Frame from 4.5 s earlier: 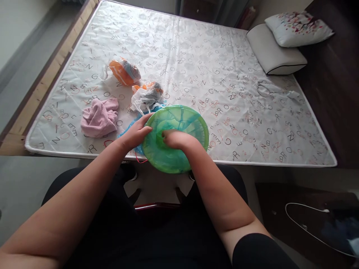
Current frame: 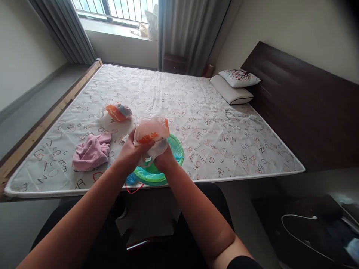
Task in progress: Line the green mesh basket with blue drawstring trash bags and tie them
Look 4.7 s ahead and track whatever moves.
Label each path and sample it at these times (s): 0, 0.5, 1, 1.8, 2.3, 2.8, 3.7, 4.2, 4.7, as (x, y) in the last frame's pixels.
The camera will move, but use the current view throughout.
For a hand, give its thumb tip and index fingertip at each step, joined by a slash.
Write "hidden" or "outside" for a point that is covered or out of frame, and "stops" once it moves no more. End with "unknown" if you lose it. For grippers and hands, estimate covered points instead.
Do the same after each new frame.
green mesh basket: (159, 166) (159, 166) (159, 166) (159, 166) (159, 166) (159, 166) (154, 157) (156, 158) (158, 157)
white and orange plastic bag: (151, 134) (136, 150) (152, 149) (142, 158) (144, 157) (149, 158) (154, 165) stops
left hand: (155, 141)/(146, 128) (141, 140)/(137, 125) (163, 154)/(153, 136) (148, 141)/(149, 134) unknown
right hand: (142, 135)/(141, 128) (129, 165)/(129, 135) (142, 148)/(144, 147) (134, 156)/(126, 155) (131, 152)/(137, 160) (146, 146)/(150, 154) (158, 142)/(157, 142) (176, 148)/(174, 151) (178, 155)/(177, 155)

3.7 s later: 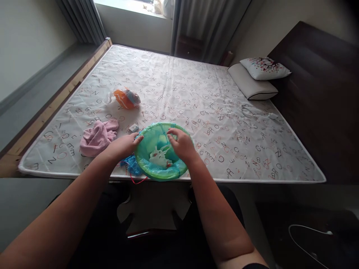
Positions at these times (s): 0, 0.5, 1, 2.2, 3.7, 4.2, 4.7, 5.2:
blue drawstring trash bag: (164, 149) (164, 149) (164, 149) (164, 149) (164, 149) (167, 149) (161, 150) (160, 142)
small white box: (134, 128) (134, 128) (134, 128) (140, 110) hidden hidden hidden hidden
right hand: (169, 135)/(166, 135) (186, 143)/(184, 146) (187, 151)/(186, 150) (203, 126)/(200, 125) unknown

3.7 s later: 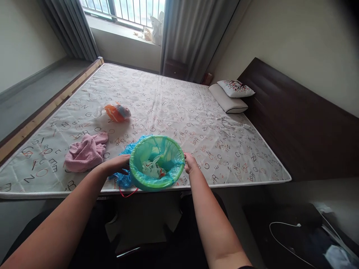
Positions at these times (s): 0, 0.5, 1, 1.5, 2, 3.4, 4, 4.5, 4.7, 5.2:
blue drawstring trash bag: (157, 161) (157, 160) (152, 161) (150, 153) (155, 152) (155, 149) (157, 150) (150, 147) (147, 144) (160, 148)
left hand: (138, 163)/(138, 161) (136, 160)/(132, 158) (130, 152)/(126, 154) (128, 147)/(126, 140) (141, 147)/(138, 138) unknown

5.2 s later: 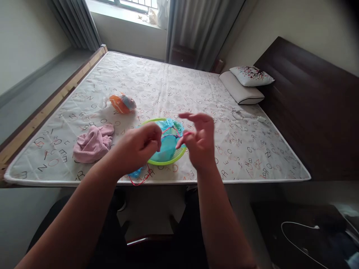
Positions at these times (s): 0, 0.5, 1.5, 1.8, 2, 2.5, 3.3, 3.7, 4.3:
blue drawstring trash bag: (168, 140) (168, 143) (177, 147) (169, 145) (167, 147) (169, 153) (166, 151) (166, 155) (164, 155)
left hand: (153, 144)/(157, 142) (174, 148)/(174, 123) (176, 145)/(179, 147) (184, 161)/(185, 158) (183, 158)/(182, 163) (171, 140)/(170, 143) (163, 133)/(159, 135) (173, 144)/(168, 146) (169, 145)/(165, 144)
right hand: (183, 133)/(186, 117) (180, 124)/(174, 130) (201, 128)/(207, 115) (199, 131)/(198, 116) (197, 132)/(192, 114) (178, 136)/(177, 139) (168, 145)/(169, 147) (169, 141)/(165, 141) (163, 146)/(167, 146)

